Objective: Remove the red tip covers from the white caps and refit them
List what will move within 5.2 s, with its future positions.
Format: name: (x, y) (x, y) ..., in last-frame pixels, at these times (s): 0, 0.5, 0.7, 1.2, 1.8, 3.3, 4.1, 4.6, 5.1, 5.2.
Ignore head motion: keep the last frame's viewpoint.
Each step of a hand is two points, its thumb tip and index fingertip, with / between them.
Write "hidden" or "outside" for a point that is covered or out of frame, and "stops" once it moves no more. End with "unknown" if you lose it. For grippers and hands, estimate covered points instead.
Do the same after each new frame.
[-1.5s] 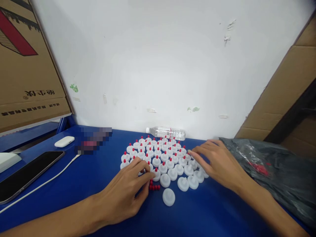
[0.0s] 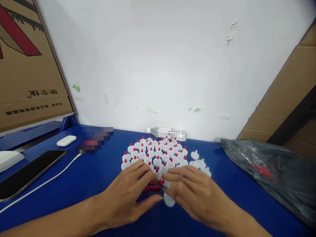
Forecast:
white plastic nozzle cap: (166, 184) (163, 198) (165, 198) (192, 156) hidden (191, 158) stops
white plastic nozzle cap: hidden hidden hidden hidden hidden (164, 194) (187, 150) hidden hidden hidden
left hand: (158, 194)/(158, 186) (156, 197)/(154, 202) (151, 194)/(150, 208) (149, 181)/(152, 188) (151, 180)/(158, 182) (153, 190)/(150, 204) (142, 169)/(135, 193) (152, 184)/(158, 186) (141, 163)/(134, 172) (137, 162)/(127, 171)
right hand: (172, 188)/(169, 193) (162, 203)/(167, 213) (166, 200)/(166, 213) (193, 152)/(191, 158) (191, 154)/(195, 164) (165, 198)/(163, 203) (191, 157)/(184, 153) (186, 159)/(183, 163) (189, 158)/(182, 157) (188, 159)/(182, 158)

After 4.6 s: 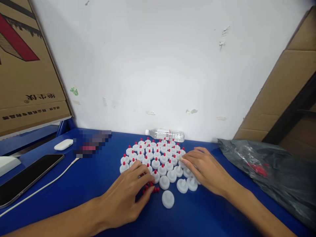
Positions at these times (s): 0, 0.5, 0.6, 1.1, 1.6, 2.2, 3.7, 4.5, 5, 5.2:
white plastic nozzle cap: hidden (133, 172) (131, 173) (147, 182) (159, 196) (201, 146) (191, 152) stops
white plastic nozzle cap: hidden hidden (139, 172) (139, 172) (139, 172) hidden (139, 168) (160, 188) (160, 188) (193, 148)
small red tip cover: hidden hidden hidden hidden hidden hidden (138, 165) (150, 185) (132, 211) (122, 225)
left hand: (150, 186)/(156, 188) (139, 165)/(132, 174) (136, 164)/(126, 173) (149, 179)/(141, 183) (153, 195)/(146, 204) (145, 181)/(141, 190) (136, 164)/(134, 170) (149, 189)/(150, 194) (150, 187)/(149, 204) (135, 164)/(124, 184)
right hand: (184, 161)/(180, 164) (186, 159)/(180, 158) (186, 160)/(180, 159) (169, 187)/(165, 168) (154, 199)/(154, 190) (197, 145)/(197, 145) (197, 146)/(192, 144) (154, 192)/(150, 178) (161, 188)/(156, 183) (195, 151)/(188, 145)

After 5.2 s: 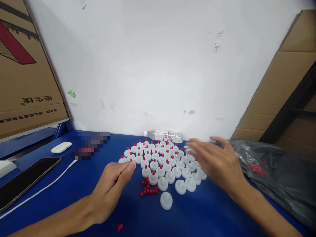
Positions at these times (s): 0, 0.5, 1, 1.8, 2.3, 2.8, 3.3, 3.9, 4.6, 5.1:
white plastic nozzle cap: (191, 149) (203, 147) (202, 158) hidden hidden (200, 160) stops
white plastic nozzle cap: hidden (181, 154) (181, 154) (183, 154) (184, 146) (169, 177) (160, 190) (163, 197) (159, 196) (197, 146)
left hand: (133, 166)/(122, 186) (149, 199)/(139, 207) (146, 173)/(139, 182) (141, 181)/(137, 187) (141, 173)/(137, 183) (142, 176)/(139, 186) (149, 189)/(154, 182) (150, 196)/(148, 201) (148, 192)/(143, 208) (143, 184)/(141, 192)
right hand: (193, 152)/(187, 146) (199, 146)/(200, 146) (200, 154)/(201, 156) (184, 159)/(178, 154) (195, 149)/(184, 145) (169, 184)/(169, 172) (164, 201)/(152, 196) (156, 206)/(153, 208) (165, 202)/(154, 202) (195, 146)/(194, 144)

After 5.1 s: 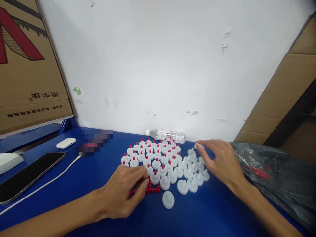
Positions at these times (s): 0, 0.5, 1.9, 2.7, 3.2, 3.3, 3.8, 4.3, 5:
white plastic nozzle cap: (199, 147) (201, 153) hidden (200, 154) stops
white plastic nozzle cap: (155, 178) (155, 178) (160, 179) (162, 187) (205, 149) (209, 149) (216, 159) (210, 172) (210, 172)
white plastic nozzle cap: (149, 170) (149, 170) (149, 170) (149, 170) (149, 170) (149, 170) (149, 170) (149, 169) (167, 197)
left hand: (146, 182)/(144, 189) (145, 180)/(147, 186) (151, 183)/(156, 181) (149, 184)/(142, 202) (150, 185)/(157, 189) (150, 184)/(160, 188) (144, 169)/(153, 163) (147, 166)/(150, 167) (154, 198)/(159, 196)
right hand: (199, 147)/(197, 145) (204, 146)/(202, 151) (173, 187)/(169, 167) (169, 189)/(162, 183) (202, 148)/(202, 147) (205, 147)/(206, 146) (215, 155)/(218, 158) (205, 152)/(213, 160) (161, 209)/(162, 192)

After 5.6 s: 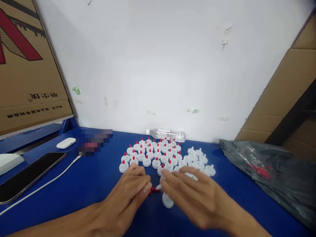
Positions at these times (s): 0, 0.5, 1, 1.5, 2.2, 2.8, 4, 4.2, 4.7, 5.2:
white plastic nozzle cap: (163, 186) (216, 149) (214, 164) hidden hidden (211, 164) stops
white plastic nozzle cap: hidden hidden hidden (190, 154) (186, 164) (163, 187) (175, 161) hidden hidden hidden
white plastic nozzle cap: hidden hidden hidden hidden hidden hidden hidden hidden (170, 163) (158, 183)
left hand: (145, 184)/(142, 201) (148, 177)/(150, 183) (146, 176)/(153, 178) (147, 177)/(155, 175) (147, 177)/(157, 174) (146, 188)/(140, 202) (145, 168)/(153, 170) (143, 172)/(150, 174) (143, 169)/(149, 172) (148, 186)/(150, 195)
right hand: (173, 190)/(164, 182) (214, 146)/(214, 146) (214, 153)/(216, 159) (190, 154)/(184, 152) (180, 165)/(182, 160) (169, 194)/(162, 195) (176, 161)/(172, 161) (174, 163)/(170, 164) (173, 163)/(164, 157) (157, 194)/(148, 192)

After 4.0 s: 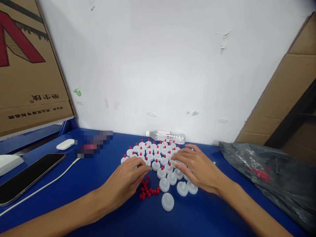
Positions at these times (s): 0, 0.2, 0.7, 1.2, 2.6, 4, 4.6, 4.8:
white plastic nozzle cap: hidden hidden (170, 166) (158, 185) (171, 170) hidden hidden hidden
left hand: (145, 171)/(153, 172) (144, 174)/(150, 176) (143, 171)/(149, 175) (148, 189)/(150, 198) (143, 174)/(148, 175) (146, 176)/(144, 186) (145, 175)/(147, 179) (144, 175)/(147, 178)
right hand: (176, 164)/(172, 163) (174, 165)/(171, 166) (173, 165)/(165, 159) (158, 196)/(148, 194) (170, 172)/(166, 173) (176, 160)/(174, 159) (171, 170)/(163, 167) (165, 181)/(158, 175)

